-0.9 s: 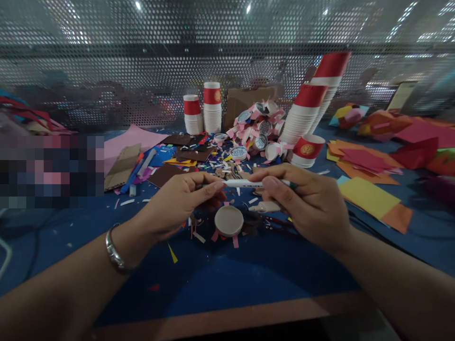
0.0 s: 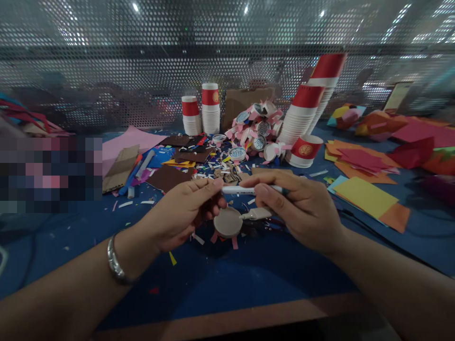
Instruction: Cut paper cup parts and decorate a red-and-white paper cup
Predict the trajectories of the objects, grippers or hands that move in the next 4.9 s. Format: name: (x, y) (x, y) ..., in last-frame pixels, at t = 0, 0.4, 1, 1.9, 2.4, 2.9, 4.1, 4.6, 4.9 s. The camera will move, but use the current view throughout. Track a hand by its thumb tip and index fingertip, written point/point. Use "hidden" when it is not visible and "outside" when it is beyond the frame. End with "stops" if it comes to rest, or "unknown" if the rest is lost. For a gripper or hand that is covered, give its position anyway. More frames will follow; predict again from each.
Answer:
white marker pen: (252, 190) (253, 193) (255, 197) (246, 183) (159, 156) hidden (156, 164) stops
beige marker pen: (262, 213) (261, 207) (266, 207) (260, 195) (261, 195) (258, 187) (266, 196) (248, 211) (250, 212)
left hand: (225, 179)/(225, 200) (232, 181)/(208, 232) (236, 186)/(231, 221) (233, 188)/(223, 202) (166, 158)/(162, 150) (165, 155)/(143, 138) (226, 244)/(228, 204) (229, 242)/(229, 212) (229, 242)/(229, 211)
right hand: (256, 185)/(242, 186) (255, 185)/(244, 189) (259, 183)/(247, 195) (253, 170)/(246, 175) (248, 173)/(242, 175) (249, 173)/(244, 173) (248, 198)/(242, 204) (234, 215)/(226, 220) (235, 215)/(229, 223)

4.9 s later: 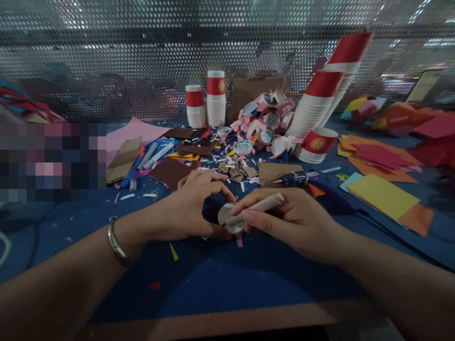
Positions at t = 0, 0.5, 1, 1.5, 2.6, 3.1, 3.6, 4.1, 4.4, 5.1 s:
beige marker pen: (257, 208) (259, 205) (270, 200) (247, 201) (256, 197) (261, 198) (259, 195) (253, 195) (254, 195) (261, 201)
right hand: (240, 212)/(233, 219) (245, 207)/(238, 208) (255, 200)/(258, 220) (231, 201)/(248, 229) (239, 199)/(239, 214) (247, 197)/(265, 224) (247, 194)/(248, 210) (239, 196)/(247, 218) (239, 197)/(245, 218) (246, 202)/(255, 223)

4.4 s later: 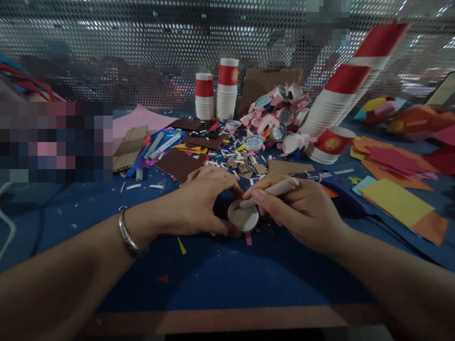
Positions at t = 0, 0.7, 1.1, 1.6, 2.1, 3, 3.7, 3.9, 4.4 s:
beige marker pen: (270, 192) (278, 198) (274, 193) (281, 192) (282, 196) (277, 193) stops
right hand: (254, 193)/(259, 215) (260, 199)/(269, 221) (257, 193)/(256, 208) (264, 192)/(269, 214) (264, 195)/(267, 214) (263, 193)/(261, 207) (260, 191)/(267, 212) (260, 191)/(258, 203) (260, 191)/(263, 210)

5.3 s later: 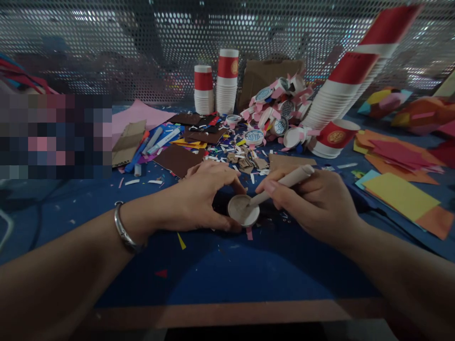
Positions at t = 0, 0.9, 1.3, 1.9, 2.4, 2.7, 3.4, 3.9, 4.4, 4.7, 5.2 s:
beige marker pen: (282, 185) (284, 187) (281, 185) (282, 186) (274, 189) (273, 188) (269, 194) (275, 193) (274, 195) (278, 192) (279, 189)
right hand: (266, 184)/(275, 208) (268, 187)/(277, 211) (266, 184)/(268, 205) (266, 184)/(262, 198) (259, 190)/(257, 203) (255, 189)/(252, 198) (250, 196)/(245, 206) (256, 193)/(261, 212) (256, 193)/(262, 216) (259, 192)/(265, 214) (262, 188)/(265, 211)

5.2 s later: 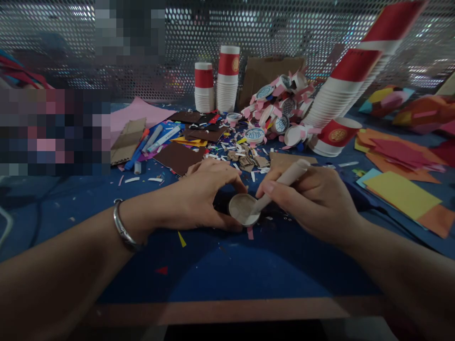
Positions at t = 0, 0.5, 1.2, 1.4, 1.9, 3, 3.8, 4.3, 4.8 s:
beige marker pen: (281, 187) (284, 181) (282, 183) (285, 180) (277, 191) (273, 194) (280, 197) (285, 197) (289, 191)
right hand: (263, 185)/(266, 209) (265, 181)/(278, 210) (265, 181)/(279, 209) (267, 178)/(280, 205) (257, 193)/(257, 206) (252, 195)/(250, 209) (258, 200)/(258, 213) (264, 198)/(264, 211) (269, 191)/(270, 209)

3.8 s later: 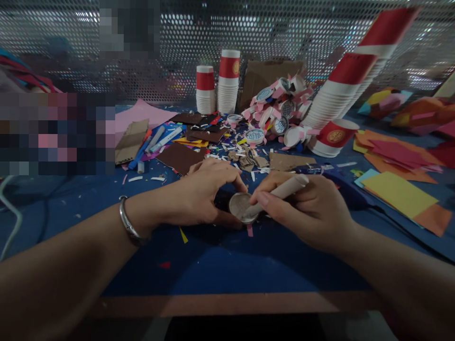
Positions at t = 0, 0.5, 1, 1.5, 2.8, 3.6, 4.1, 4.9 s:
beige marker pen: (277, 194) (282, 194) (286, 189) (289, 183) (309, 165) (294, 162) (312, 151) (328, 164)
round white paper cup bottom: (244, 207) (244, 207) (244, 207) (244, 208) (240, 201) (251, 168) (249, 165) (249, 164)
left hand: (243, 227)/(242, 197) (243, 228)/(243, 197) (241, 228)/(244, 196) (241, 230)/(243, 196) (241, 218)/(241, 187) (247, 188)/(244, 143) (259, 181)/(243, 177) (256, 177)/(247, 179)
right hand: (257, 198)/(256, 210) (263, 195)/(262, 209) (267, 189)/(269, 206) (270, 186)/(273, 204) (286, 161)/(272, 165) (263, 168)/(262, 157) (289, 147)/(273, 140) (293, 158)/(273, 156)

